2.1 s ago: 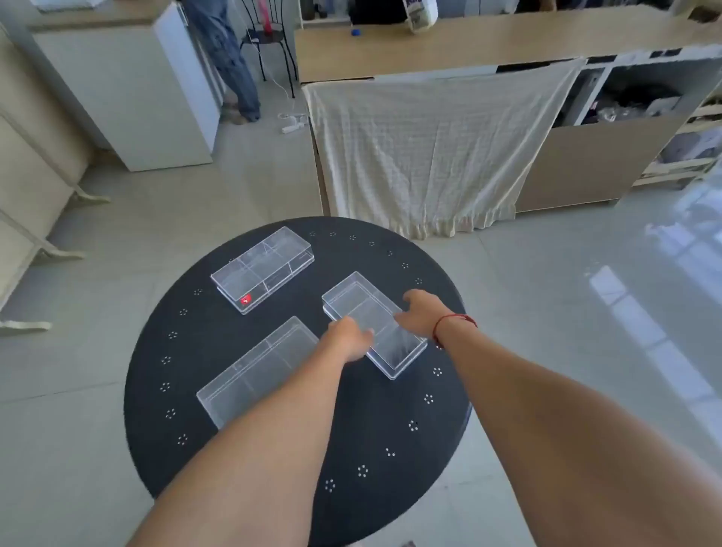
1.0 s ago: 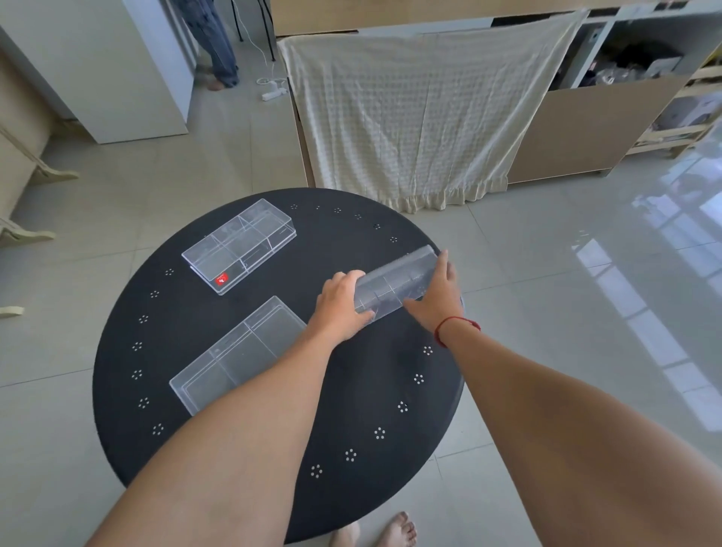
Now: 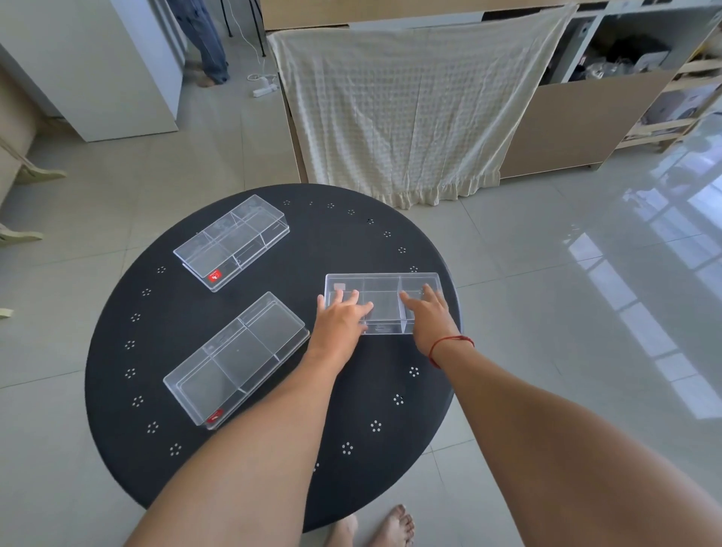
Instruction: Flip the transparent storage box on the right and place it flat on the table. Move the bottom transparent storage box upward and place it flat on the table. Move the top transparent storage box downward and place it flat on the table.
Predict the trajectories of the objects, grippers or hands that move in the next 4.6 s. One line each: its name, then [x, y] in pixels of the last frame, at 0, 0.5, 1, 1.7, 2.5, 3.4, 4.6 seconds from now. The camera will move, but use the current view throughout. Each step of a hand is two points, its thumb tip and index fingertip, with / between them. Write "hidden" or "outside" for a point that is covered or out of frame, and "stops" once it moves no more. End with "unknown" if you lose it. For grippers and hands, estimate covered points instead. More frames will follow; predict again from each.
clear plastic compartment box: [382, 301] [385, 291] [395, 283] stops
clear plastic compartment box: [236, 360] [236, 360] [242, 354] [238, 359] [228, 334] [247, 354] [251, 345]
left hand: [361, 320]/[368, 300] [353, 308]/[348, 286] [221, 349]/[190, 353] [185, 344]/[163, 363] [171, 327]/[167, 342] [222, 362]/[214, 354] [209, 252]/[213, 251]
right hand: [430, 329]/[402, 288] [404, 314]/[391, 280] [271, 333]/[277, 308] [260, 314]/[294, 313] [243, 303]/[276, 296] [269, 358]/[272, 330] [238, 239]/[238, 223]

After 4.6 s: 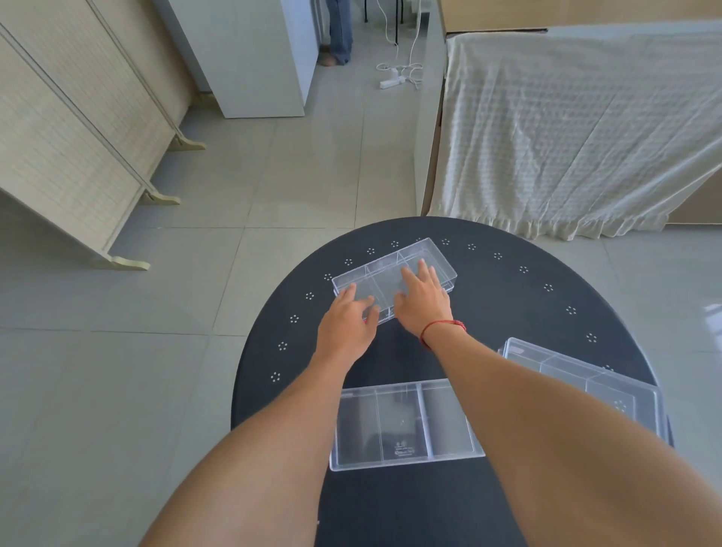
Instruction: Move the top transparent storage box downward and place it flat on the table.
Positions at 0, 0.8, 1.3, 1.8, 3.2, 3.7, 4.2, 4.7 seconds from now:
clear plastic compartment box: [394, 281] [392, 314] [396, 314] [402, 308] [385, 285] [390, 248] [389, 240] [389, 241]
left hand: [374, 304]/[371, 298] [364, 300]/[331, 281] [376, 302]/[330, 285] [384, 290]/[355, 257] [384, 298]/[363, 268] [391, 256]/[369, 231] [388, 244]/[371, 220] [472, 307]/[452, 288]
right hand: [404, 293]/[402, 271] [419, 300]/[449, 295] [431, 286]/[465, 295] [452, 287]/[458, 276] [387, 296]/[404, 267] [393, 255]/[409, 228] [403, 249]/[412, 218] [501, 315]/[511, 290]

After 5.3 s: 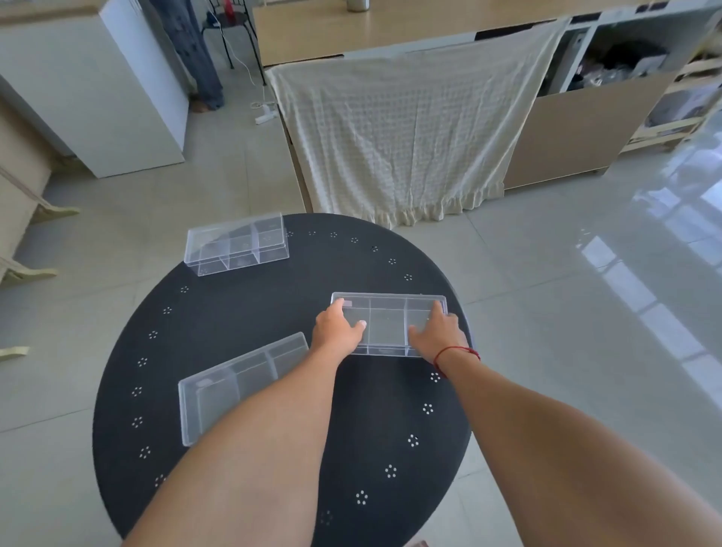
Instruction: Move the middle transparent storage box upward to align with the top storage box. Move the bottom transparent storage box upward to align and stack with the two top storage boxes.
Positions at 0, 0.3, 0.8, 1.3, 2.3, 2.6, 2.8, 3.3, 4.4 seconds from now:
clear plastic compartment box: [388, 324] [344, 283] [232, 301] [229, 312] [234, 283] [235, 280] [235, 279] [238, 278] [241, 277]
left hand: [361, 318]/[342, 297] [323, 283]/[305, 265] [230, 304]/[201, 294] [229, 324]/[195, 288] [232, 293]/[216, 272] [232, 288]/[212, 273] [231, 286]/[212, 271] [231, 284]/[211, 269] [223, 382]/[175, 392]
right hand: [415, 328]/[432, 308] [375, 286]/[396, 264] [269, 304]/[289, 281] [268, 318]/[264, 278] [262, 294]/[260, 270] [259, 289]/[259, 266] [258, 287]/[258, 263] [255, 286]/[256, 259] [278, 378]/[306, 327]

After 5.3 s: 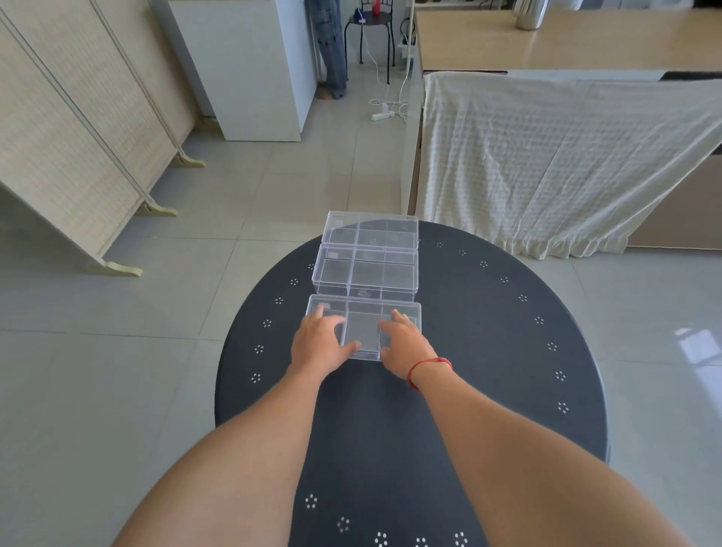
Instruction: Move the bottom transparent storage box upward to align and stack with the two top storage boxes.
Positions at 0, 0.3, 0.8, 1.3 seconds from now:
left hand: [359, 341]/[340, 311] [356, 332]/[340, 308] [355, 325]/[339, 300] [358, 320]/[341, 298]
right hand: [389, 347]/[379, 321] [388, 341]/[377, 319] [387, 333]/[376, 308] [386, 328]/[383, 299]

